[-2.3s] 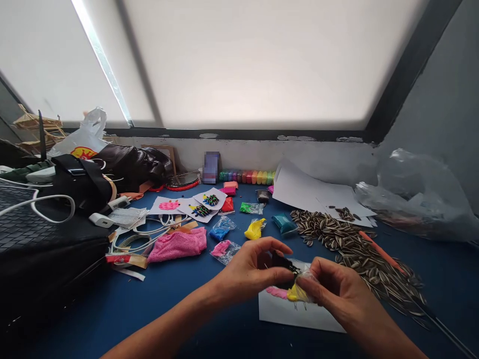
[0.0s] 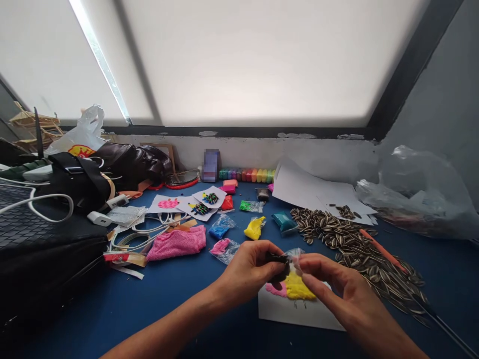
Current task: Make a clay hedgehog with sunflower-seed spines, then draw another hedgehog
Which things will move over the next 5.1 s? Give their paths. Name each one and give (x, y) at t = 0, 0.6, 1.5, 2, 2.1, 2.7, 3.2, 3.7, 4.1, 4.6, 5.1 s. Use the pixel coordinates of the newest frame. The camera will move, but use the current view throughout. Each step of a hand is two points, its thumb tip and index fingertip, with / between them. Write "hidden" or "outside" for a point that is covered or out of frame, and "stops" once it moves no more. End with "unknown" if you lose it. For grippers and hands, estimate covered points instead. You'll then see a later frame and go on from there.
clear bag of black clay: (285, 267) (288, 275) (290, 275) (290, 283) (290, 283) (274, 272) (278, 317) (277, 314) (280, 317) (268, 310) (272, 318)
left hand: (295, 267)/(289, 264) (302, 272)/(290, 272) (303, 286)/(300, 285) (297, 288)/(302, 295) (298, 287)/(300, 291) (278, 249)/(280, 267) (308, 288)/(321, 294) (309, 282)/(297, 288) (309, 288)/(305, 298) (298, 267)/(285, 291) (304, 281)/(298, 311)
right hand: (301, 272)/(297, 276) (299, 275)/(293, 271) (300, 279)/(295, 290) (301, 281)/(297, 293) (302, 282)/(298, 293) (312, 273)/(308, 280) (299, 286)/(291, 268) (302, 275)/(293, 266) (298, 281)/(295, 278) (303, 278)/(299, 288) (298, 291)/(302, 290)

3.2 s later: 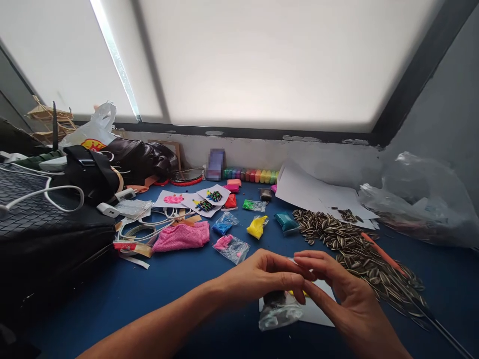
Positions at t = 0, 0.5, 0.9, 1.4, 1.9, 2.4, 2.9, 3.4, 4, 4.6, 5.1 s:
clear bag of black clay: (279, 308) (279, 305) (281, 309) (270, 301) (273, 309) (262, 306) (247, 311) stops
left hand: (310, 281)/(321, 288) (310, 275)/(298, 283) (311, 281)/(305, 292) (300, 262)/(287, 285) (306, 275)/(299, 304) (292, 270)/(300, 275) (267, 302)/(270, 273) stops
right hand: (300, 281)/(292, 264) (304, 270)/(295, 262) (300, 274)/(296, 273) (304, 273)/(300, 283) (299, 285)/(303, 285) (308, 283)/(305, 283) (297, 280)/(292, 288) (286, 277)/(284, 284) (287, 282)/(278, 283) (304, 287)/(279, 286) (306, 287)/(279, 286)

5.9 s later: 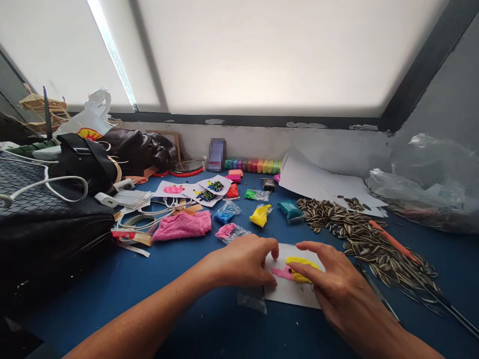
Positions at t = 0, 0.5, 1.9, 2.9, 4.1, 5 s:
clear bag of black clay: (251, 298) (281, 301) (303, 250) (298, 255) stops
left hand: (275, 288)/(278, 261) (302, 261)/(295, 263) (310, 258)/(308, 253) (299, 244)/(297, 244) (305, 254)/(308, 245) (305, 249)/(300, 248)
right hand: (320, 275)/(289, 268) (313, 268)/(292, 257) (316, 252)/(313, 262) (317, 252)/(320, 270) (318, 255)/(315, 259) (323, 247)/(323, 269)

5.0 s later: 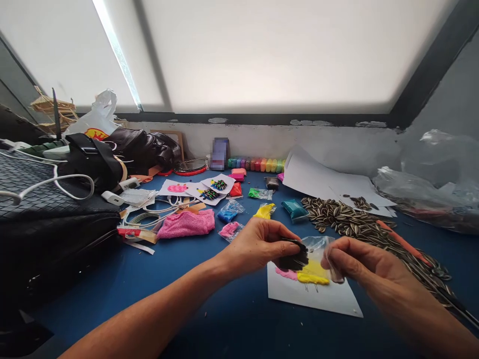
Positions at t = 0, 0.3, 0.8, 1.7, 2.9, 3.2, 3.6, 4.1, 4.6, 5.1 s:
clear bag of black clay: (305, 255) (309, 256) (309, 249) (315, 233) (291, 225) (287, 222) stops
left hand: (311, 249)/(305, 248) (308, 258)/(306, 233) (312, 244)/(298, 252) (278, 240)/(284, 235) (264, 225)/(271, 225) (262, 229)/(271, 215) (270, 233)/(271, 223) stops
right hand: (329, 247)/(329, 270) (324, 255)/(328, 265) (327, 251)/(328, 260) (331, 241)/(329, 248) (305, 223)/(301, 225) (303, 218)/(299, 219) (270, 204)/(271, 195) (265, 198)/(266, 191) unknown

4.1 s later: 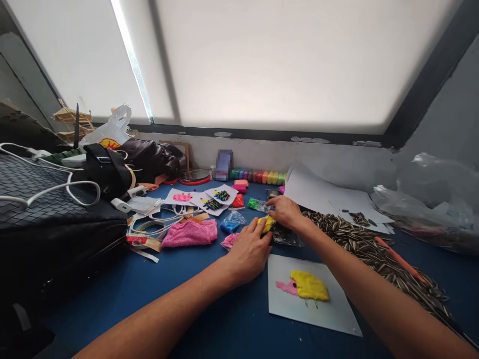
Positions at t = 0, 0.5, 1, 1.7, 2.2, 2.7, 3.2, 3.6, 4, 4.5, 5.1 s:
clear bag of green clay: (259, 205) (261, 203) (263, 199) (289, 240) (294, 251) (294, 253) (289, 255) (288, 256) (289, 257) (294, 256) (294, 263)
left hand: (270, 246)/(272, 238) (271, 246)/(271, 238) (270, 247)/(271, 238) (300, 242)/(293, 241) (301, 247)/(290, 253) (305, 253)/(300, 249) (304, 253)/(295, 262) (296, 241)/(292, 256) (300, 244)/(291, 256) (309, 262)/(292, 259) (309, 261)/(301, 270)

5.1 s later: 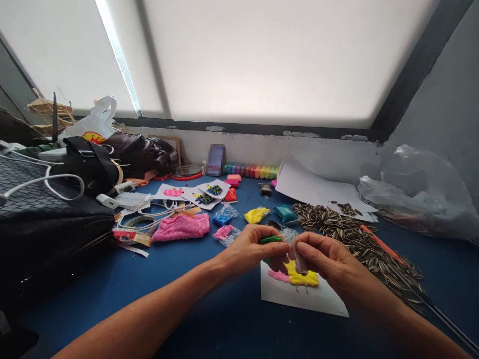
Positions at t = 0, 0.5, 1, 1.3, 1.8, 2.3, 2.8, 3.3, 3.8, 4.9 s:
clear bag of green clay: (283, 246) (281, 244) (281, 244) (283, 245) (286, 237) (284, 246) (288, 245) (285, 245) (285, 247) (281, 251)
left hand: (298, 246)/(291, 256) (300, 248)/(289, 257) (297, 242)/(290, 253) (298, 245)/(288, 253) (289, 237)/(279, 233) (297, 254)/(292, 257) (295, 235)/(289, 247) (293, 242)/(285, 241) (294, 236)/(286, 247) (293, 244)/(286, 254)
right hand: (294, 242)/(296, 259) (291, 251)/(298, 262) (291, 251)/(293, 255) (291, 249)/(296, 260) (292, 242)/(293, 253) (290, 244)/(293, 251) (295, 241)/(311, 252) (292, 244)/(292, 244) (295, 239)/(291, 243) (290, 251)/(284, 253)

